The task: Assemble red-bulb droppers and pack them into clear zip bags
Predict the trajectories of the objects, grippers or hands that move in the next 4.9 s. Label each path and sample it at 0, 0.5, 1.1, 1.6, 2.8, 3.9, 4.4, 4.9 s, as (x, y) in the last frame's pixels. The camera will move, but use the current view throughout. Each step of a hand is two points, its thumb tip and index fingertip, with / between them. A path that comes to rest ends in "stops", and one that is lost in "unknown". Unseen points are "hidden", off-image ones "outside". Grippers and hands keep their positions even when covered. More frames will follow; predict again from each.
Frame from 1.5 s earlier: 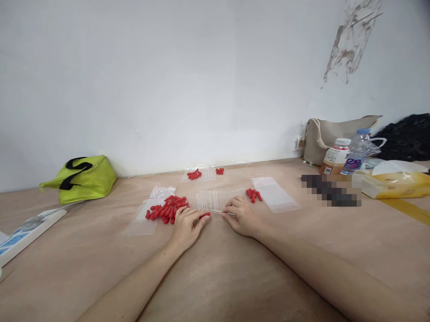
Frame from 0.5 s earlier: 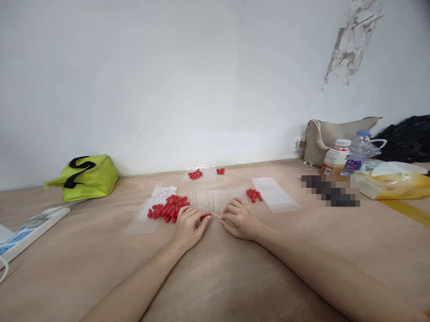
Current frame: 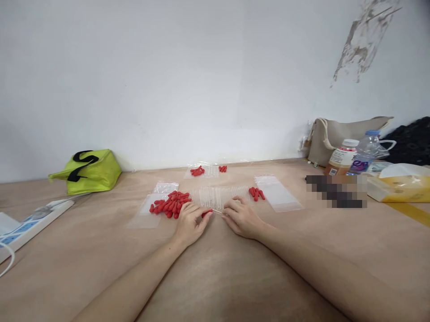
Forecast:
red rubber bulb: (207, 213) (208, 214) (209, 221) (210, 222) (209, 216) (246, 187) stops
clear glass dropper tube: (220, 213) (220, 214) (221, 218) (222, 218) (220, 217) (251, 197) stops
left hand: (211, 214)/(212, 213) (212, 215)/(214, 216) (216, 221)/(216, 222) (215, 222)/(215, 224) (214, 218)/(214, 218) (208, 216)/(211, 214) (209, 216)/(211, 213) (203, 208)/(201, 208)
right hand: (225, 216)/(223, 216) (226, 215)/(222, 216) (227, 217)/(225, 219) (224, 219)/(225, 221) (225, 217)/(225, 218) (250, 192)/(250, 190) (265, 187)/(267, 189) (261, 192)/(263, 194)

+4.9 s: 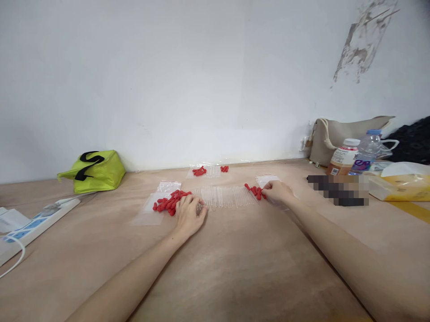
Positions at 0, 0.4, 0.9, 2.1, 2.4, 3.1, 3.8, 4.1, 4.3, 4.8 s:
red rubber bulb: hidden hidden (264, 186) (228, 206) (229, 210) (231, 217) (231, 219) (230, 219) (231, 203) (226, 197)
clear glass dropper tube: hidden hidden hidden (216, 209) (218, 212) (219, 217) (219, 220) (219, 218) (218, 210) (217, 210)
left hand: (205, 206)/(204, 206) (212, 183)/(207, 185) (219, 175)/(211, 174) (215, 213)/(221, 210) (216, 215)/(222, 211) (217, 219)/(222, 216) (219, 221)/(221, 220) (219, 220)/(223, 219) (216, 213)/(218, 205) (219, 213)/(215, 198)
right hand: (263, 191)/(264, 193) (263, 188)/(263, 186) (266, 183)/(265, 182) (228, 210)/(225, 209) (228, 212)/(223, 212) (228, 220)/(224, 219) (223, 222)/(226, 222) (224, 222)/(224, 222) (223, 209)/(223, 201) (220, 203)/(222, 200)

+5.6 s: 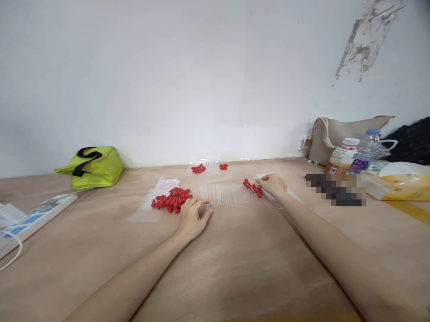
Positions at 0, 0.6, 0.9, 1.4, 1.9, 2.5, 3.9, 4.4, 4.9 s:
red rubber bulb: hidden hidden (244, 178) (231, 193) (233, 193) (233, 194) (227, 213) (228, 216) (229, 200)
clear glass dropper tube: hidden hidden hidden hidden hidden (207, 199) (216, 214) (217, 217) (216, 207)
left hand: (210, 210)/(210, 203) (203, 194)/(198, 192) (209, 185)/(205, 184) (208, 183)/(203, 181) unknown
right hand: (258, 180)/(260, 185) (260, 184)/(265, 189) (245, 180)/(246, 183) (232, 195)/(234, 197) (233, 197)/(232, 191) (234, 196)/(236, 195) (225, 215)/(219, 213) (225, 220)/(223, 219) (222, 208)/(222, 202)

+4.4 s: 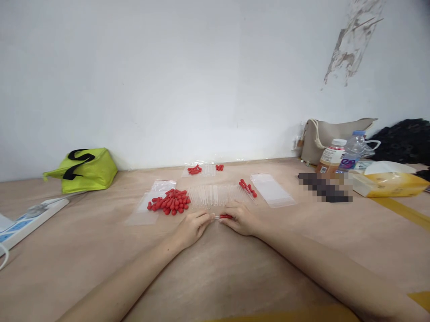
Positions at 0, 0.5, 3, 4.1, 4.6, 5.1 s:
red rubber bulb: (225, 216) (225, 201) (244, 182) hidden hidden hidden
clear glass dropper tube: (214, 217) (213, 208) hidden hidden hidden hidden
left hand: (211, 220)/(216, 220) (211, 216)/(217, 210) unknown
right hand: (222, 221)/(220, 220) (219, 208)/(219, 203) (223, 215)/(223, 215) (222, 212)/(219, 214) (222, 216)/(219, 218) (221, 220)/(219, 220)

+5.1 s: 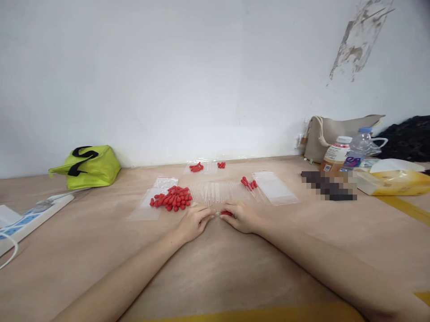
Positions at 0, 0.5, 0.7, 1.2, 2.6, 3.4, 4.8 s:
red rubber bulb: (226, 213) (226, 213) (226, 201) (266, 174) hidden (258, 182) (258, 182)
clear glass dropper tube: (215, 214) (215, 213) (215, 207) (263, 187) hidden (266, 195) (266, 195)
red rubber bulb: hidden hidden hidden hidden (250, 172) (223, 212) (226, 204)
clear glass dropper tube: hidden hidden hidden hidden hidden (209, 197) (216, 206)
left hand: (213, 215)/(217, 215) (214, 215)/(218, 216) (214, 213)/(217, 209) (210, 212)/(211, 210) (208, 210)/(207, 209) (208, 188)/(203, 189) (209, 210)/(216, 207)
right hand: (222, 216)/(220, 217) (222, 216)/(218, 216) (221, 207)/(219, 203) (259, 173)/(264, 172) (246, 177)/(245, 172) (223, 215)/(220, 215) (226, 207)/(221, 208)

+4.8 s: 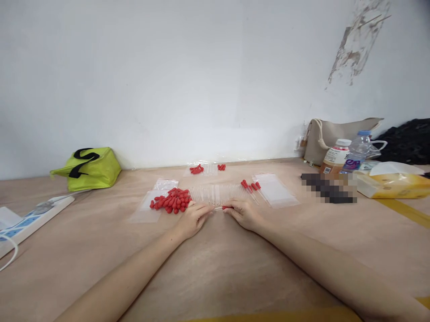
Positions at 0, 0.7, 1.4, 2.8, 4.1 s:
red rubber bulb: (226, 207) (228, 213) (248, 170) hidden hidden
clear glass dropper tube: (216, 208) (217, 214) (237, 184) hidden hidden
red rubber bulb: hidden hidden hidden (258, 183) (230, 214)
left hand: (210, 212)/(216, 210) (214, 216)/(219, 216) (210, 209)/(212, 200) (210, 210)/(210, 209) unknown
right hand: (226, 210)/(221, 211) (225, 217)/(219, 216) (244, 175)/(243, 171) (254, 185)/(254, 181) (230, 216)/(225, 218)

